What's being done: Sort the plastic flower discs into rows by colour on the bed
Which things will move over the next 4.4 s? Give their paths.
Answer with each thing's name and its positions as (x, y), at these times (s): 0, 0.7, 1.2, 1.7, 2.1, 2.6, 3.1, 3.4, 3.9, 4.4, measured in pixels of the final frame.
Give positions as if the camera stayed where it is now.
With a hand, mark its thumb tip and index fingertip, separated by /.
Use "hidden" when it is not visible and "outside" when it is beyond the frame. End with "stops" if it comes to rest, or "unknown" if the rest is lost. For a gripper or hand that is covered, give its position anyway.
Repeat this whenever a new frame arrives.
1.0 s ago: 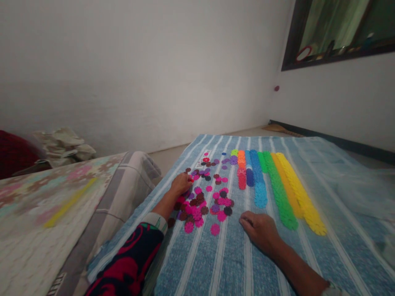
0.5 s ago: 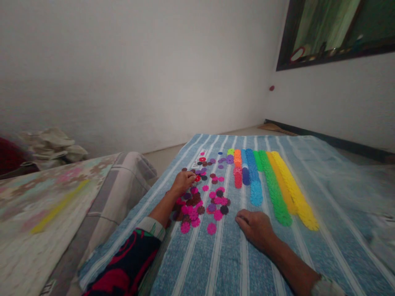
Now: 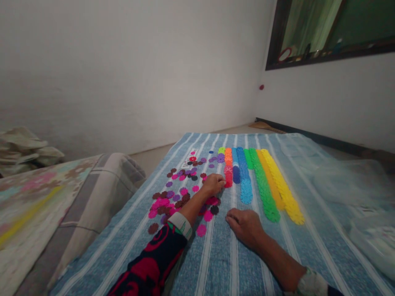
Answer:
small red flower disc: hidden hidden hidden hidden (202, 160) (204, 160) (204, 162) (223, 178) (228, 185) (227, 185)
left hand: (224, 183)/(226, 187) (226, 186)/(226, 186) (207, 175)/(209, 176) unknown

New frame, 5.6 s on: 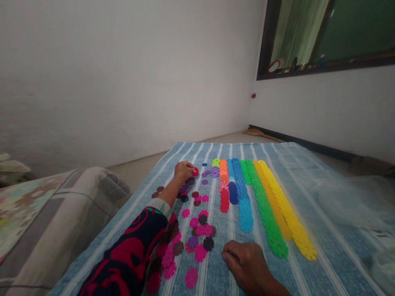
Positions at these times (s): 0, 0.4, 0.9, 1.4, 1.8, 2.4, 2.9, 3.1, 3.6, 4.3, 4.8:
large red flower disc: (196, 172) (222, 184) (224, 185) (221, 188) (219, 189) (219, 190) (220, 190) (218, 188) (224, 184) stops
left hand: (193, 171)/(194, 169) (219, 181)/(221, 180) (220, 181)/(221, 180) (210, 185)/(212, 187) (215, 193)/(216, 191) (214, 191)/(215, 191) (216, 194)/(215, 191) (217, 189)/(213, 189) (219, 183)/(219, 186) (228, 199)/(229, 189) (229, 197)/(231, 193)

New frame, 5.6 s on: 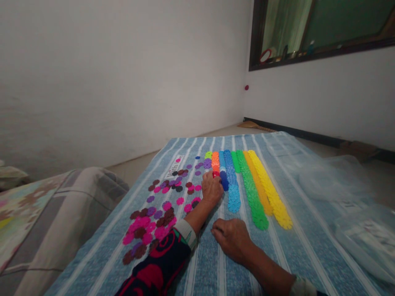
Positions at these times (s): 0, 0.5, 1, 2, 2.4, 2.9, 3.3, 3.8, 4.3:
left hand: (218, 182)/(221, 182) (225, 184)/(227, 181) (226, 184)/(229, 182) (175, 193)/(180, 193) (136, 206)/(141, 205) (134, 209)/(138, 208) unknown

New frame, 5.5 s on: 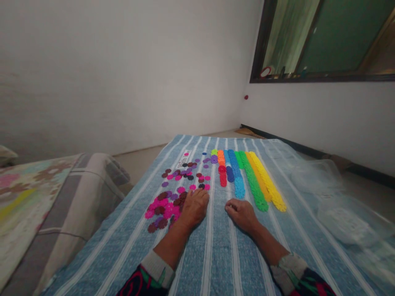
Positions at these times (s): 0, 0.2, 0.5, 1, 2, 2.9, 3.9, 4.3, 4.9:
left hand: (206, 200)/(210, 199) (197, 196)/(202, 196) (203, 199)/(204, 199) (208, 203)/(211, 200) (193, 197)/(197, 195) (192, 197)/(194, 198) stops
right hand: (228, 207)/(225, 209) (228, 207)/(225, 209) (227, 206)/(224, 209) (227, 206)/(224, 208) (228, 207)/(225, 210) (208, 199)/(204, 202) stops

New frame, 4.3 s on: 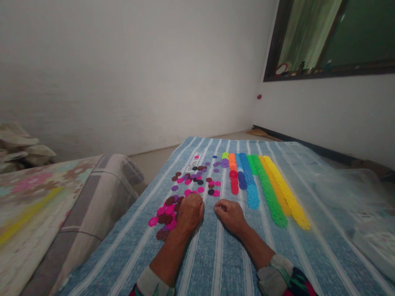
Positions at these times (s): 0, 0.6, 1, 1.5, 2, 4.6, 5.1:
left hand: (201, 203)/(202, 206) (200, 203)/(202, 205) (191, 195)/(192, 198) (194, 191)/(195, 195) (198, 190)/(197, 191) (195, 176)/(194, 176) (197, 175)/(198, 174)

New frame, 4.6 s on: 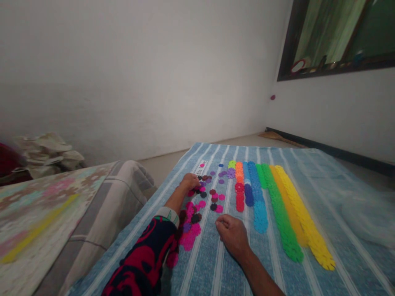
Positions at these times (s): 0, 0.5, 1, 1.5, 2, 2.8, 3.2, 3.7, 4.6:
purple flower disc: hidden hidden hidden (223, 172) (230, 174) stops

